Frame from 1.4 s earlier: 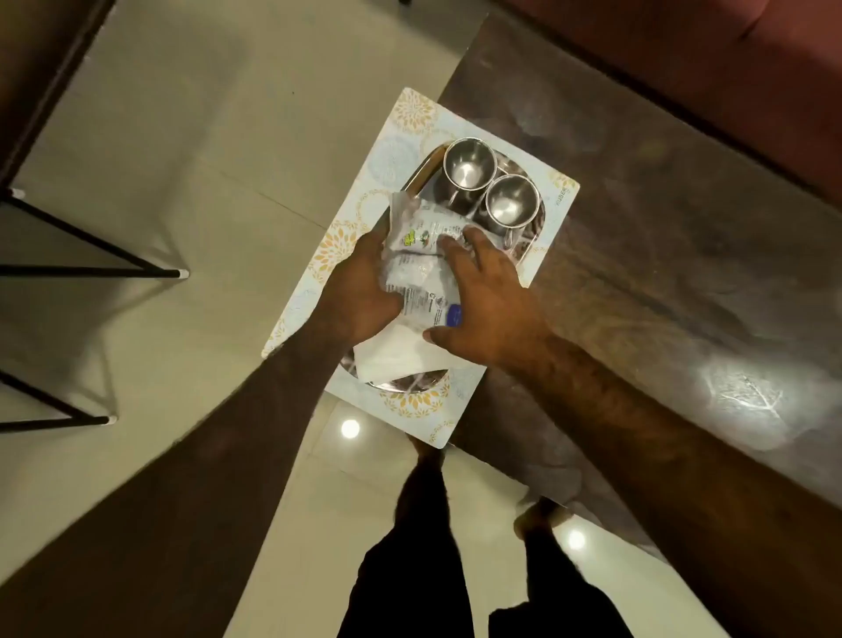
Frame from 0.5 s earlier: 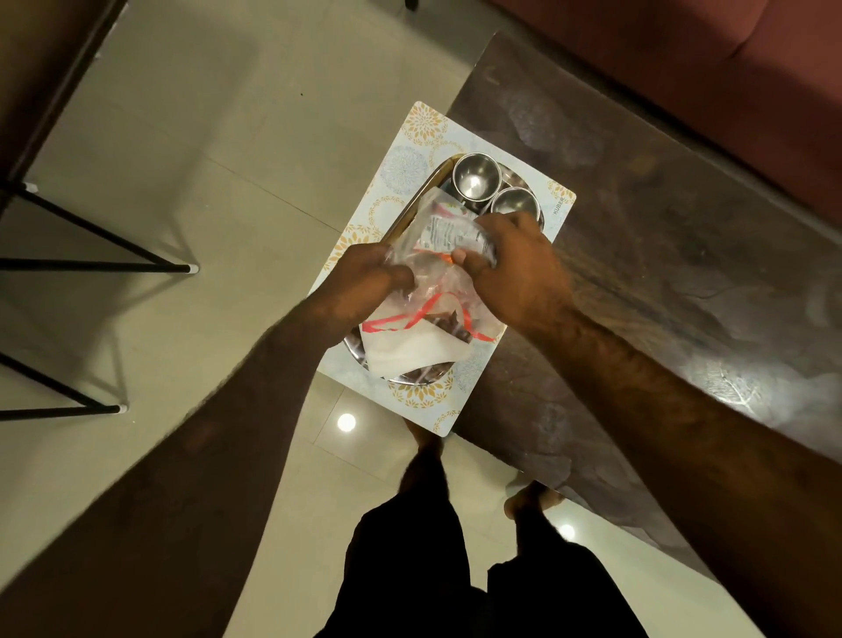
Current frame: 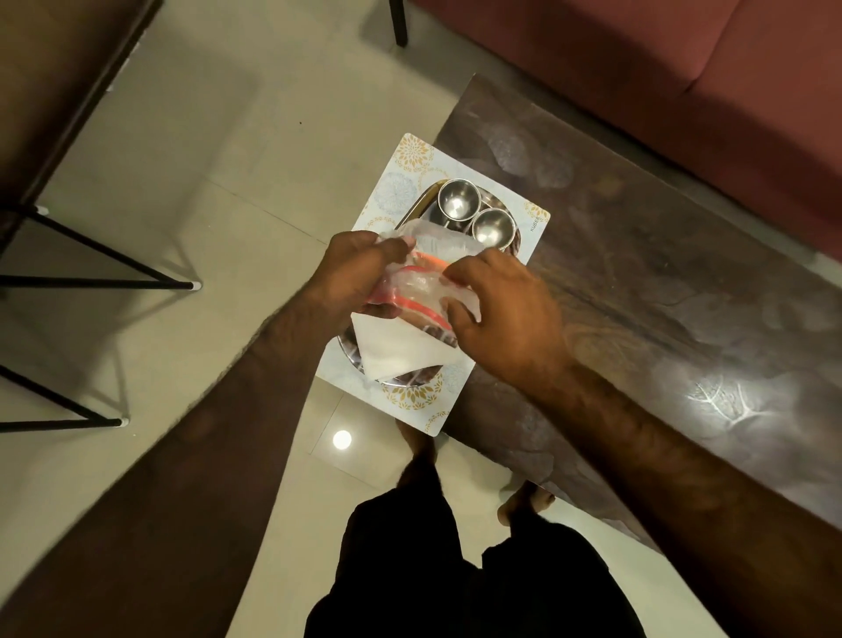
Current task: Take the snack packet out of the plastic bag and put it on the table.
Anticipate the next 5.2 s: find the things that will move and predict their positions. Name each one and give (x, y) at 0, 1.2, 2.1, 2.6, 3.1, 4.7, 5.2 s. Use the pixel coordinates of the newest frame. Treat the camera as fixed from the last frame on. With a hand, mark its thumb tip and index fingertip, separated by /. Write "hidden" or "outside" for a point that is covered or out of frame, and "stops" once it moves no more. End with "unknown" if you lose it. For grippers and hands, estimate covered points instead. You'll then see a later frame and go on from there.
clear plastic zip bag with red seal: (428, 276) (444, 277) (459, 257) (451, 254) (476, 252) (474, 258) (471, 273)
orange Kurkure snack packet: (428, 263) (442, 269) (434, 271) (466, 270) (633, 286) (534, 297) (534, 297)
pink Tedhe Medhe snack packet: hidden (417, 295) (390, 278) (415, 292) (485, 310) (510, 302) (460, 281)
left hand: (414, 239)/(407, 256) (393, 267)/(418, 230) (400, 296)/(393, 207) (414, 305)/(405, 201) (414, 293)/(405, 193) (414, 308)/(418, 202) (407, 305)/(417, 209)
right hand: (443, 301)/(447, 277) (470, 248)/(452, 237) (441, 282)/(443, 251) (480, 284)/(465, 179) (619, 315)/(654, 261) (521, 243)/(484, 225) unknown

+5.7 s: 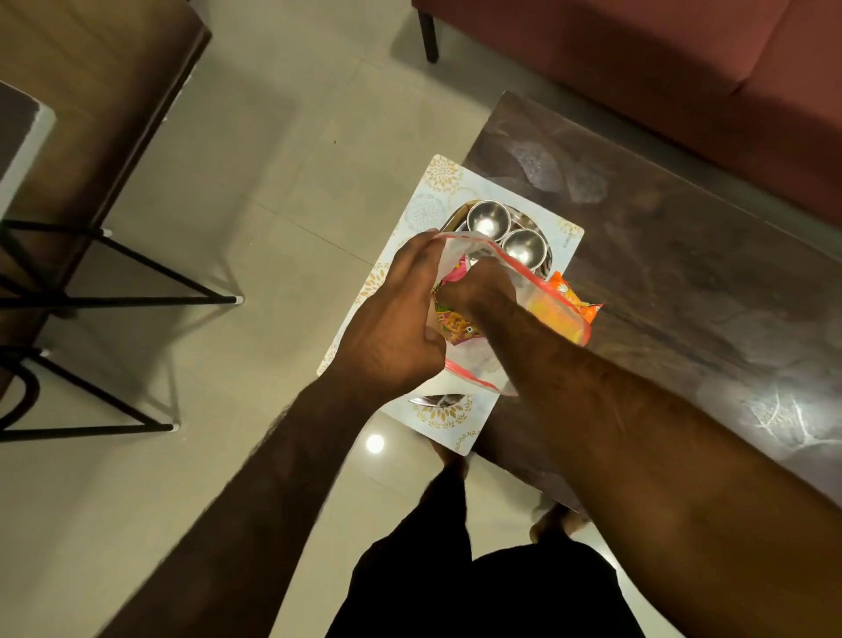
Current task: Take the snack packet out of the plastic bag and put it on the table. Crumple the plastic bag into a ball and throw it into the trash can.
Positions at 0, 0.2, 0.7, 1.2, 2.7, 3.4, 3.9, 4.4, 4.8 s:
clear plastic zip bag with red seal: (500, 309) (500, 304) (460, 275) (449, 283) (473, 279) (486, 290) (565, 319) (636, 384) (746, 455)
pink Tedhe Medhe snack packet: (457, 303) (464, 290) (575, 315) (626, 376) (530, 384) stops
left hand: (438, 324)/(445, 232) (456, 326)/(452, 228) (433, 323)/(435, 223) (422, 315)/(416, 217) (519, 342)/(468, 241) (461, 287)/(468, 287) (587, 342)/(632, 357) (703, 387)/(697, 379) outside
right hand: (434, 284)/(451, 273) (441, 285)/(458, 274) (559, 319)/(563, 298) (623, 382)/(622, 364) (464, 374)/(507, 276) (538, 364)/(599, 284) (559, 369)/(570, 319) (671, 445)/(704, 448) outside

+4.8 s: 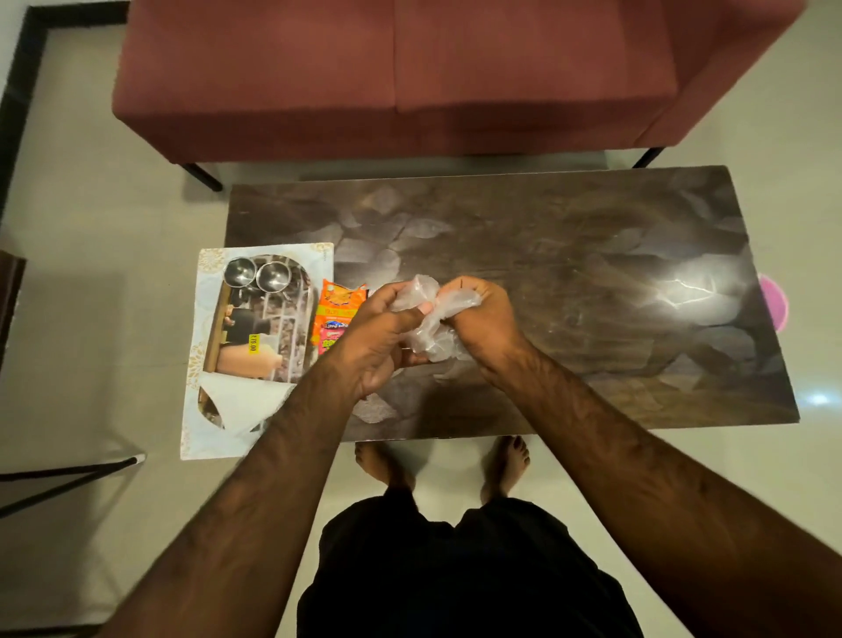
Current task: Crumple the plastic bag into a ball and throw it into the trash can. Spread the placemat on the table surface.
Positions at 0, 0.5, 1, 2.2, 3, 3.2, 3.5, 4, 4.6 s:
clear plastic zip bag with red seal: (432, 316) (554, 299) (630, 299) (822, 302) (766, 298) (766, 298) hidden hidden hidden
left hand: (435, 313)/(432, 289) (558, 318)/(561, 296) (656, 302)/(653, 286) outside (833, 294)/(836, 266) (821, 276)/(826, 241) (737, 260)/(737, 213) (496, 279)/(481, 238) (346, 351)/(329, 331)
right hand: (443, 314)/(440, 303) (585, 332)/(587, 261) (678, 305)/(675, 278) outside (821, 304)/(841, 281) (837, 286)/outside (775, 260)/(786, 223) (528, 272)/(527, 232) (359, 336)/(353, 312)

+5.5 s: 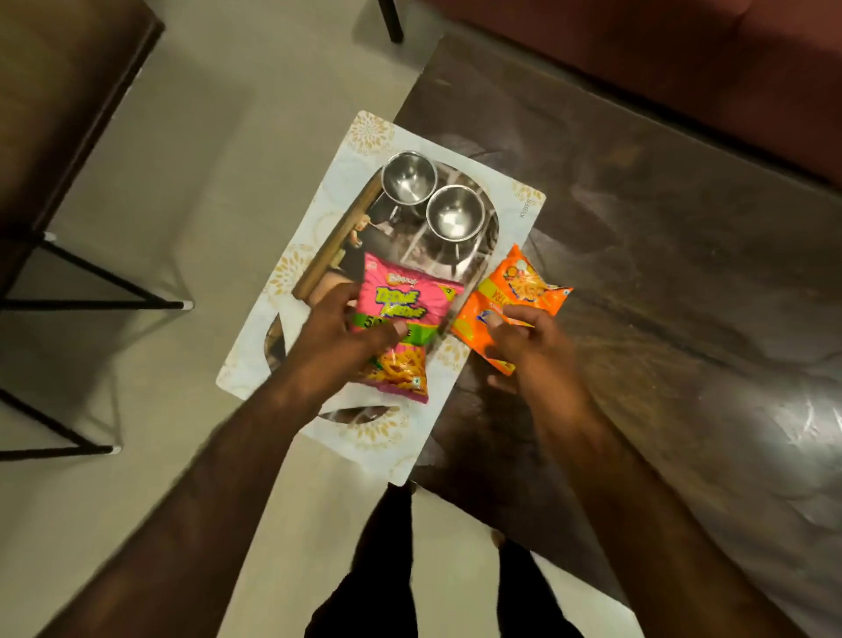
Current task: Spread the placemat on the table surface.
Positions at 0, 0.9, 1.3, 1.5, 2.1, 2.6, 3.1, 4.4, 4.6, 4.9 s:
orange Kurkure snack packet: (510, 306) (491, 349) (421, 318) (429, 317) (417, 324) (423, 327) (427, 327) (444, 350) stops
pink Tedhe Medhe snack packet: (399, 325) (357, 283) (363, 280) (356, 279) (356, 281) (356, 285) (357, 284) (368, 286) stops
white floral placemat: (384, 292) (384, 292) (384, 292) (384, 292) (384, 292) (389, 287) (356, 267) (53, 228) outside (77, 284)
oval printed serving tray: (384, 283) (384, 283) (384, 283) (384, 283) (388, 289) (396, 296) (399, 298) (409, 294) stops
folded white tissue paper: (335, 381) (335, 381) (335, 381) (335, 381) (329, 379) (336, 386) (339, 385) (401, 407) stops
left hand: (406, 332)/(385, 300) (347, 270)/(343, 270) (324, 241)/(331, 244) (299, 238)/(312, 255) (317, 245)/(336, 265) (301, 255)/(288, 239) (269, 252)/(263, 232) outside outside outside
right hand: (486, 318)/(497, 314) (490, 360)/(495, 322) (446, 303)/(450, 306) (460, 313)/(457, 311) (411, 337)/(431, 309) (418, 341)/(424, 315) (416, 344)/(412, 319) (457, 310)/(485, 290) (487, 251)/(533, 219) (371, 134)/(443, 86)

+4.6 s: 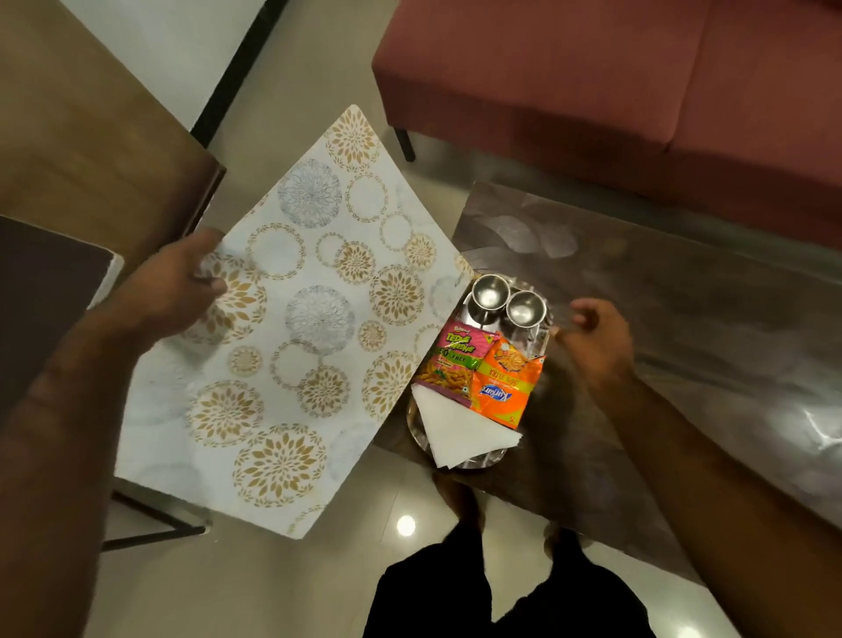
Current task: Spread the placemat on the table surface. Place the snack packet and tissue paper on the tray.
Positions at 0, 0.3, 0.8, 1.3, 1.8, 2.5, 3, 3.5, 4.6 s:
white floral placemat: (300, 339) (356, 382) (492, 371) (587, 392) (771, 433) (794, 426) (835, 426) (829, 424) (802, 412)
left hand: (225, 280)/(241, 262) (286, 300)/(315, 282) (349, 380)/(354, 356) (452, 363)/(456, 344) (673, 383)/(677, 366) (745, 372)/(728, 357) (774, 387)/(757, 338) (800, 440)/(806, 374) (508, 385)/(508, 371)
right hand: (548, 332)/(571, 308) (505, 293)/(527, 260) (654, 329)/(650, 314) (803, 407)/(792, 394) outside outside outside outside (617, 401)/(617, 366)

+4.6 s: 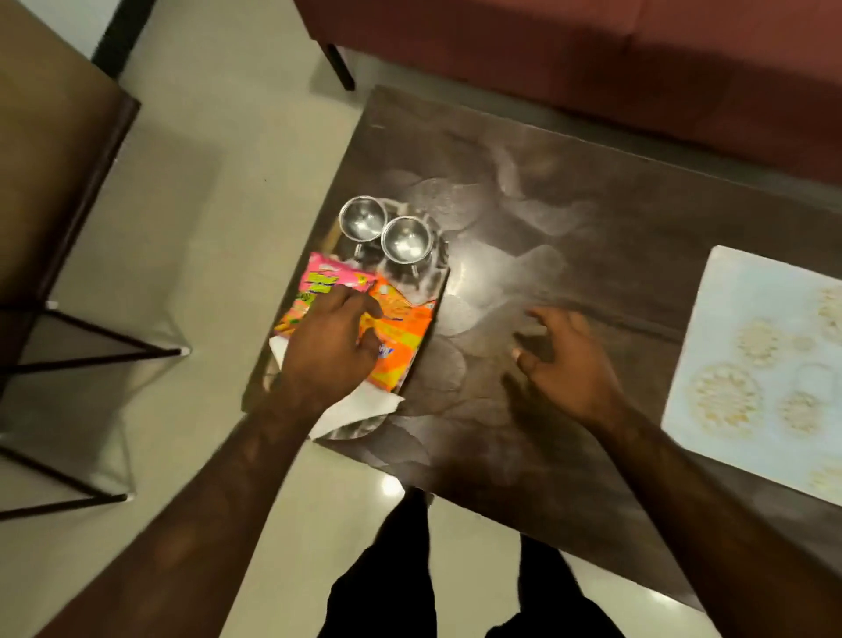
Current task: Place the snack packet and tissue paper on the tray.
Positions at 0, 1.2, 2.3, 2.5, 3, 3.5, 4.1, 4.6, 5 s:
orange Kurkure snack packet: (399, 335) (406, 339) (485, 383) (486, 380) (470, 380) (366, 317) (365, 301) stops
pink Tedhe Medhe snack packet: (322, 292) (343, 316) (428, 357) (428, 357) (422, 347) (291, 293) (306, 283) stops
oval printed serving tray: (362, 320) (374, 323) (450, 357) stops
folded white tissue paper: (345, 405) (353, 407) (425, 443) (425, 443) (425, 443) (425, 443) (425, 443) (421, 451) (363, 405)
left hand: (367, 335)/(373, 318) (300, 328)/(304, 317) (295, 316)/(294, 302) (399, 346)/(390, 337) (412, 363)/(410, 335) (288, 299)/(278, 291) (305, 309)/(304, 301) (388, 416)/(397, 388) (323, 385)/(331, 375)
right hand: (516, 356)/(524, 313) (423, 354)/(423, 331) (500, 397)/(498, 375) (502, 392)/(505, 373) (488, 371)/(483, 372) (390, 324)/(380, 304) (422, 369)/(414, 337) (426, 435)/(426, 412) (381, 412)/(381, 394)

